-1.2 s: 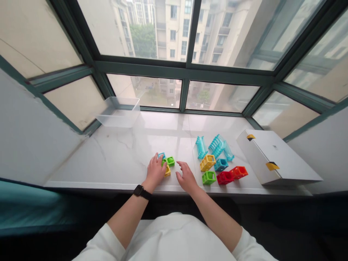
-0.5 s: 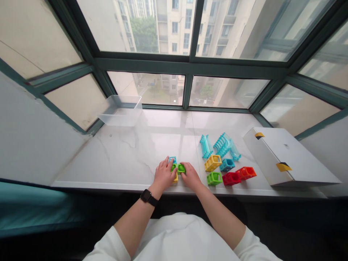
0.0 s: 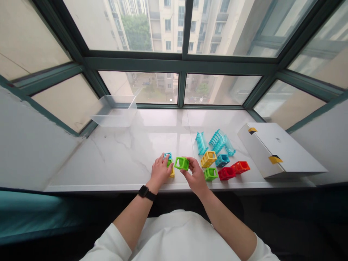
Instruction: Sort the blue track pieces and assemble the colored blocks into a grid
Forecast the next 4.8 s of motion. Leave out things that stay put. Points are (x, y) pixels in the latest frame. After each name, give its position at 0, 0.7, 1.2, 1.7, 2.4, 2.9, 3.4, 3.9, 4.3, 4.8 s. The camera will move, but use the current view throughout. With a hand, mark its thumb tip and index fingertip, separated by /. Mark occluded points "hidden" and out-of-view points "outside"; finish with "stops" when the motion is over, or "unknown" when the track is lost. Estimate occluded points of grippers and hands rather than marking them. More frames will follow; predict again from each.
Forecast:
green cube block: (182, 164) (189, 174) (189, 180) (190, 179) (208, 187) (232, 183) (221, 174) (213, 172) stops
left hand: (171, 164)/(168, 155) (179, 171)/(182, 169) (184, 180)/(184, 175) (186, 180)/(187, 171) (198, 179)/(198, 177) (208, 180)/(206, 168) stops
right hand: (181, 169)/(185, 159) (192, 181)/(188, 169) (194, 185)/(185, 168) (196, 183)/(186, 171) (208, 196)/(207, 183) (231, 190)/(231, 179) (221, 179)/(221, 170) (217, 176)/(216, 166) stops

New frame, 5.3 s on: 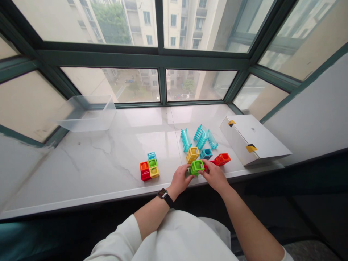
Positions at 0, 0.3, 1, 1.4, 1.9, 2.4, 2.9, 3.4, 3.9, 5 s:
yellow cube block: (154, 173) (154, 173) (154, 173) (154, 173) (154, 173) (158, 175) (164, 170) (167, 169) (171, 169) (170, 181)
left hand: (193, 176)/(192, 166) (193, 176)/(192, 167) (167, 176)/(170, 173) (144, 169)/(148, 163) (151, 163)/(154, 157) (152, 165)/(157, 160) (152, 164)/(157, 159) (152, 165)/(155, 160) (166, 173)/(171, 169) (171, 187)/(167, 175)
right hand: (200, 171)/(199, 161) (200, 171)/(199, 161) (201, 171)/(201, 159) (210, 169)/(214, 159) (164, 184)/(159, 177) (162, 180)/(158, 178) (168, 170)/(168, 172) (171, 168)/(170, 171) (175, 170)/(173, 169) (175, 191)/(176, 172)

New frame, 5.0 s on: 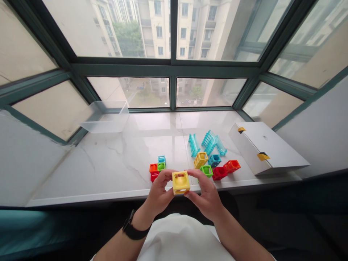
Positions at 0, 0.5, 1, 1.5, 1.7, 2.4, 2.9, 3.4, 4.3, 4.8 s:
yellow cube block: (181, 182) (184, 180) (184, 183) (191, 183) (198, 180) (224, 163) (210, 151) (205, 152) stops
left hand: (181, 188)/(177, 177) (177, 182)/(176, 172) (174, 183)/(176, 175) (184, 186)/(185, 173) (193, 189)/(191, 174) (196, 170)/(194, 160) stops
right hand: (185, 192)/(186, 174) (189, 187)/(189, 171) (188, 191)/(189, 172) (193, 191)/(193, 171) (201, 188)/(199, 171) (225, 169)/(228, 157) (212, 156)/(211, 147) (208, 157)/(206, 149) stops

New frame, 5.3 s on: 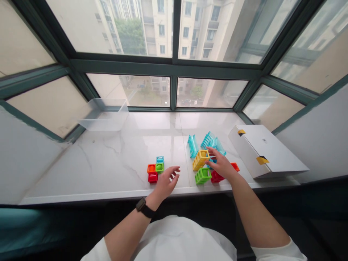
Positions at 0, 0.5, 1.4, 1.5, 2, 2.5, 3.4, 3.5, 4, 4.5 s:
blue cube block: (160, 159) (160, 159) (170, 173) (172, 173) (174, 177) (178, 175) (177, 180) (178, 181) (180, 183) (207, 190)
left hand: (177, 174)/(179, 168) (161, 168)/(155, 162) (164, 175)/(167, 173) (164, 174)/(167, 172) (163, 171)/(163, 167) (160, 173)/(163, 167) (167, 187)/(176, 184) (168, 188)/(178, 184) (172, 188)/(181, 186) (189, 195)/(191, 194)
right hand: (206, 161)/(206, 148) (206, 172)/(204, 164) (171, 177)/(170, 169) (172, 177)/(173, 169) (175, 182)/(177, 171) (180, 184)/(183, 170) (181, 187)/(182, 172) (181, 188)/(182, 173) (183, 198)/(189, 172) (203, 193)/(206, 176)

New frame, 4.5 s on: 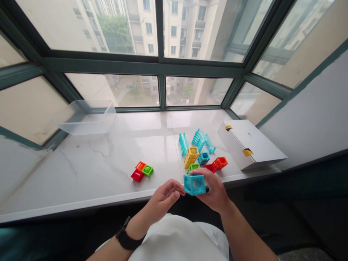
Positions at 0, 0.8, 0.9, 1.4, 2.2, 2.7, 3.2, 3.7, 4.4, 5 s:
blue cube block: (195, 185) (220, 157) (218, 155) (208, 153) stops
green cube block: (148, 170) (148, 170) (148, 170) (148, 170) (148, 170) (148, 170) (148, 170) (148, 170) (156, 172) (164, 163)
left hand: (179, 191)/(182, 191) (179, 174)/(180, 169) (179, 174)/(180, 170) (179, 174)/(180, 172) (179, 174)/(180, 172) (178, 174)/(180, 173) (166, 178)/(170, 174) (149, 175)/(150, 163) (150, 179)/(155, 164) (152, 172)/(155, 164)
right hand: (192, 188)/(194, 172) (215, 162)/(218, 154) (214, 161)/(216, 152) (208, 158)/(204, 150) (206, 159)/(201, 149) (207, 158)/(201, 148) (210, 157)/(209, 144) (168, 181)/(162, 173) (154, 178)/(156, 171) (164, 169)/(167, 161)

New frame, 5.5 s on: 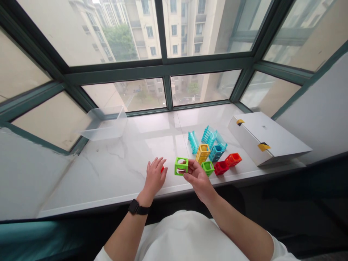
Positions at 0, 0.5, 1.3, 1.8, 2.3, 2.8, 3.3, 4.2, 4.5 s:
green cube block: (181, 167) (180, 172) (183, 175) (189, 183) (207, 184) (225, 170) (218, 164) (209, 164) (209, 165)
left hand: (165, 168)/(167, 160) (170, 177)/(176, 172) (174, 181)/(185, 172) (181, 180)/(187, 176) (198, 184)/(200, 176) (202, 179)/(198, 167) (202, 178)/(201, 169) (203, 178)/(202, 169) (205, 179)/(201, 165)
right hand: (183, 174)/(184, 163) (183, 181)/(185, 167) (188, 181)/(186, 171) (195, 186)/(188, 173) (213, 189)/(207, 176) (228, 177)/(228, 165) (221, 171)/(220, 158) (216, 169)/(211, 157) (216, 170)/(211, 157)

